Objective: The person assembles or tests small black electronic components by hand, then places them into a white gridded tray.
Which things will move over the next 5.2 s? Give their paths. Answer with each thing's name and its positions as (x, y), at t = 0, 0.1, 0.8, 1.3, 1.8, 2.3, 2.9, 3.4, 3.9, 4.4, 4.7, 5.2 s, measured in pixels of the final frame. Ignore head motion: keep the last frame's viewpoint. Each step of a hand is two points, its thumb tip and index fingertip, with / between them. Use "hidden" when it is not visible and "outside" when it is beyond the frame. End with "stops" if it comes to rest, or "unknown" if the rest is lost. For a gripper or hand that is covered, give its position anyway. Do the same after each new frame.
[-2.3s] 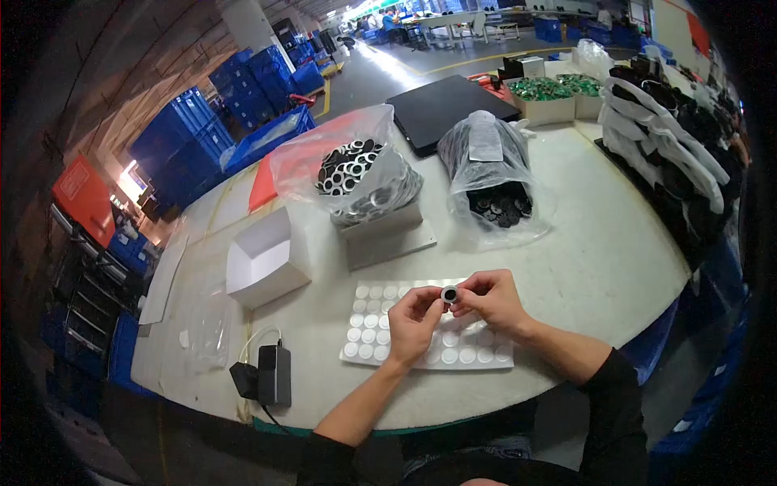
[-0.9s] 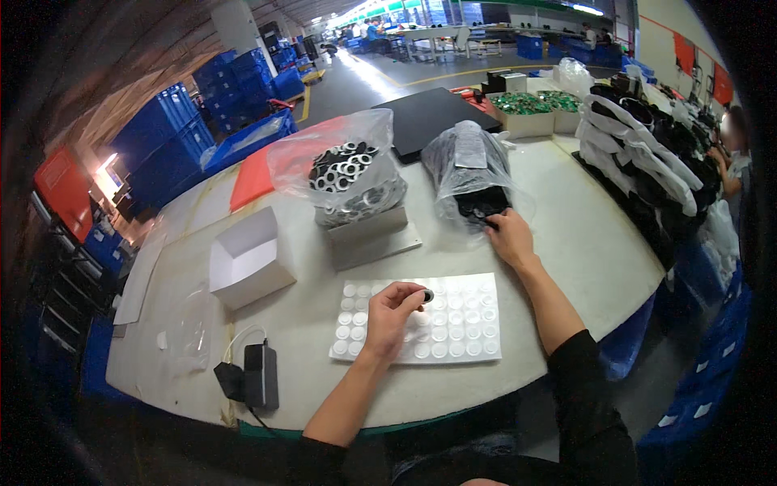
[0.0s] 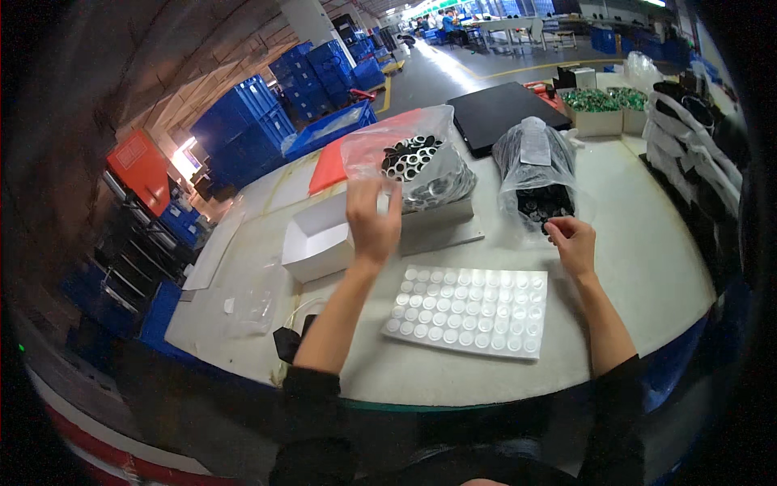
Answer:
small black disc: (545, 227) (536, 231) (504, 254) (484, 275) (485, 282) (489, 298) (491, 300) (484, 291) (445, 250) hidden hidden hidden
white adhesive ring: hidden hidden (395, 264) (485, 281) (485, 284) (489, 298) (491, 300) (483, 292) (445, 250) hidden hidden hidden
left hand: (397, 188)/(393, 184) (408, 254)/(404, 248) (394, 266)/(392, 267) (478, 275)/(478, 273) (480, 283)/(482, 277) (485, 298)/(491, 287) (483, 299)/(490, 292) (478, 287)/(482, 287) (449, 254)/(450, 233) (409, 182)/(407, 176) (457, 342)/(453, 318) (491, 347)/(488, 339)
right hand: (550, 226)/(550, 225) (540, 229)/(541, 229) (512, 254)/(507, 247) (493, 276)/(487, 277) (490, 282)/(488, 281) (495, 293)/(496, 296) (493, 295)/(498, 302) (489, 291)/(490, 295) (509, 258)/(516, 260) (542, 226)/(546, 231) (513, 257)/(514, 254) (512, 253)/(516, 259)

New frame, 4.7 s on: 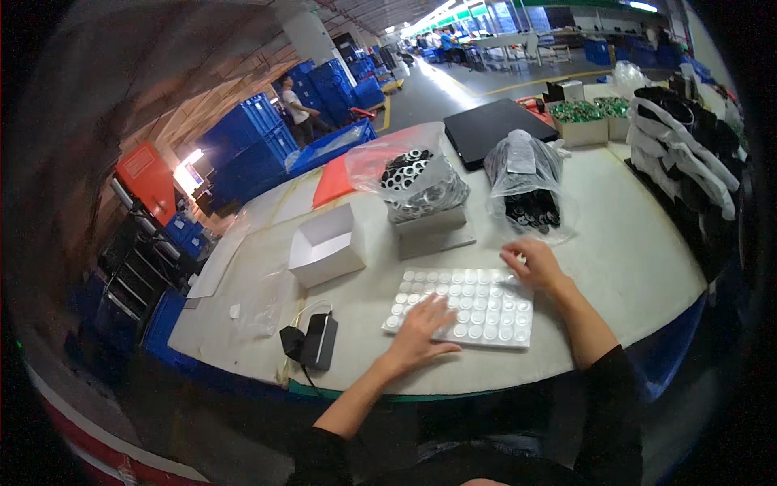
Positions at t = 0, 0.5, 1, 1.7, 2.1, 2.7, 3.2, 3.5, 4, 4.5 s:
clear film with white dots: (461, 305) (461, 305) (461, 305) (461, 305) (466, 309) (460, 309) (389, 291) (343, 279) (353, 207) (655, 365)
left hand: (454, 336)/(451, 313) (487, 340)/(483, 332) (516, 341)/(514, 335) (520, 354)/(520, 341) (515, 352)/(518, 344) (485, 322)/(483, 322) (344, 275)/(346, 278) (288, 243)/(288, 245) (365, 231)/(365, 227) (574, 412)/(583, 390)
right hand: (505, 256)/(507, 254) (505, 254)/(510, 261) (514, 252)/(517, 260) (513, 258)/(512, 267) (508, 271)/(508, 273) (511, 262)/(509, 266) (497, 312)/(498, 268) (497, 311)/(497, 269) (500, 311)/(500, 258) (668, 387)/(671, 357)

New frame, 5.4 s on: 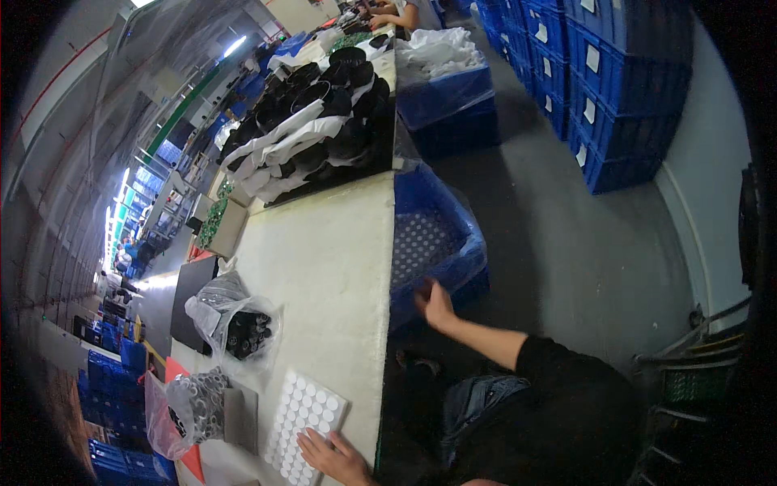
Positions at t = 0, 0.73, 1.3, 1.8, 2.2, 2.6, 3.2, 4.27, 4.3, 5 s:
small black disc: hidden hidden (269, 322) (281, 377) (272, 362) (284, 370) (291, 380) (300, 391) stops
white adhesive ring: hidden hidden hidden hidden hidden hidden (340, 423) (337, 417) (333, 420) (303, 397)
left hand: (333, 432)/(309, 432) (354, 418)/(316, 409) (352, 425)/(315, 409) (352, 435)/(316, 414) (347, 430)/(318, 418) (351, 414)/(338, 415) (347, 412)/(335, 414) (331, 422)/(331, 424) (328, 424)/(329, 427) (300, 402)/(297, 401)
right hand: (415, 296)/(428, 281) (302, 324)/(298, 323) (275, 326)/(277, 321) (277, 374)/(284, 372) (271, 357)/(274, 356) (283, 365)/(287, 366) (291, 377)/(296, 378) (301, 386)/(304, 388) (302, 387)/(306, 389) (303, 391)/(308, 395)

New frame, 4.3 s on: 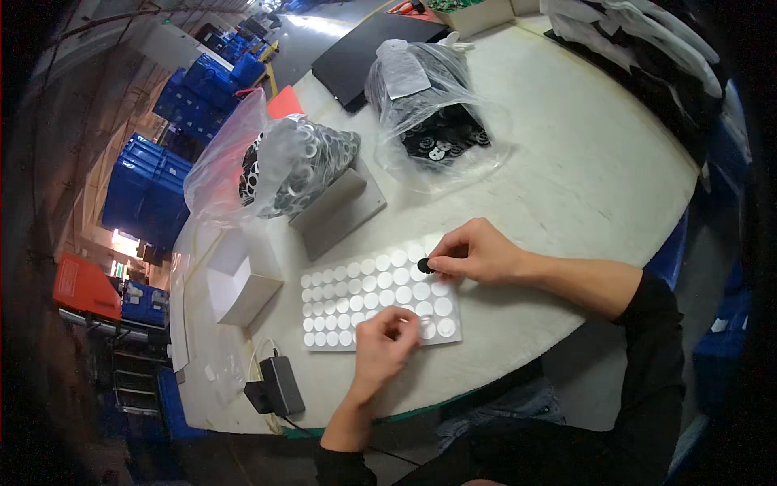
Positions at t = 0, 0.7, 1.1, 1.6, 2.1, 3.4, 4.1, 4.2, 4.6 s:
small black disc: (426, 265) (420, 271) (422, 277) (428, 290) (429, 282) (433, 284) (253, 177) (233, 164) hidden
white adhesive ring: (425, 322) (424, 277) (423, 279) (428, 290) (429, 282) (433, 284) (253, 177) (233, 164) hidden
left hand: (415, 322)/(412, 324) (416, 279)/(413, 273) (409, 279)/(407, 276) (420, 288)/(419, 282) (422, 288)/(424, 280) (423, 289)/(425, 273) (278, 211)/(274, 201) (228, 171)/(223, 163) (305, 273)/(302, 267)
right hand: (435, 265)/(433, 266) (432, 271)/(428, 274) (434, 280)/(428, 277) (442, 293)/(437, 287) (435, 284)/(438, 282) (441, 284)/(445, 289) (444, 241)/(456, 244) (440, 237)/(452, 240) (484, 157)/(477, 149)

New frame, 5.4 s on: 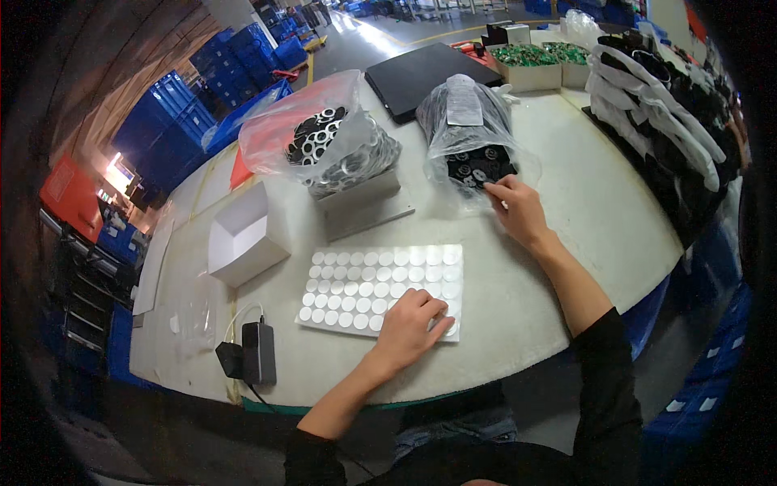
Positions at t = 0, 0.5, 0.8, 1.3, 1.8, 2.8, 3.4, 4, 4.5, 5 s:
small black disc: (486, 186) (440, 239) (435, 260) (422, 273) (428, 278) (432, 296) (426, 284) (403, 261) hidden hidden
white adhesive ring: hidden (435, 303) (416, 270) (424, 275) (428, 281) (432, 296) (426, 284) (403, 261) hidden hidden
small black disc: hidden hidden hidden hidden hidden hidden hidden hidden (496, 189) (470, 213)
left hand: (448, 319)/(443, 312) (429, 305)/(427, 306) (408, 272)/(409, 267) (417, 277)/(416, 274) (418, 279)/(417, 275) (424, 292)/(425, 285) (418, 279)/(420, 278) (396, 269)/(393, 261) (331, 157)/(328, 150) (451, 299)/(443, 295)
right hand: (495, 196)/(490, 186) (450, 238)/(445, 239) (442, 259)/(436, 250) (434, 273)/(426, 268) (435, 280)/(431, 271) (438, 295)/(444, 291) (435, 277)/(435, 281) (506, 194)/(509, 184) (498, 193)/(499, 185) (473, 213)/(470, 207)

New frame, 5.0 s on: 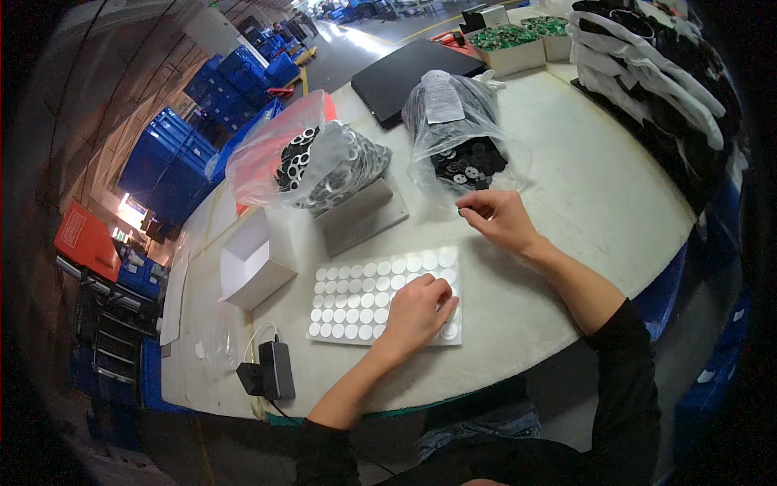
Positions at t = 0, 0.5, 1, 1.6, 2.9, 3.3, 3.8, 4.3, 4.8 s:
small black disc: (463, 211) (439, 240) (430, 256) (428, 268) (437, 285) (434, 280) (422, 273) hidden hidden
white adhesive ring: hidden (431, 294) (428, 266) (428, 269) (437, 285) (434, 280) (422, 273) hidden hidden
small black disc: hidden hidden hidden hidden hidden hidden hidden (484, 179) (458, 209)
left hand: (453, 301)/(446, 297) (429, 288)/(427, 291) (416, 273)/(414, 270) (420, 273)/(416, 267) (425, 278)/(428, 274) (435, 284)/(437, 271) (427, 280)/(421, 261) (272, 142)/(263, 136) (448, 286)/(442, 283)
right hand: (465, 211)/(462, 205) (446, 244)/(443, 239) (439, 260)/(434, 259) (436, 274)/(432, 270) (443, 279)/(449, 280) (438, 276)/(446, 281) (481, 192)/(487, 179) (484, 182)/(486, 179) (466, 208)/(462, 209)

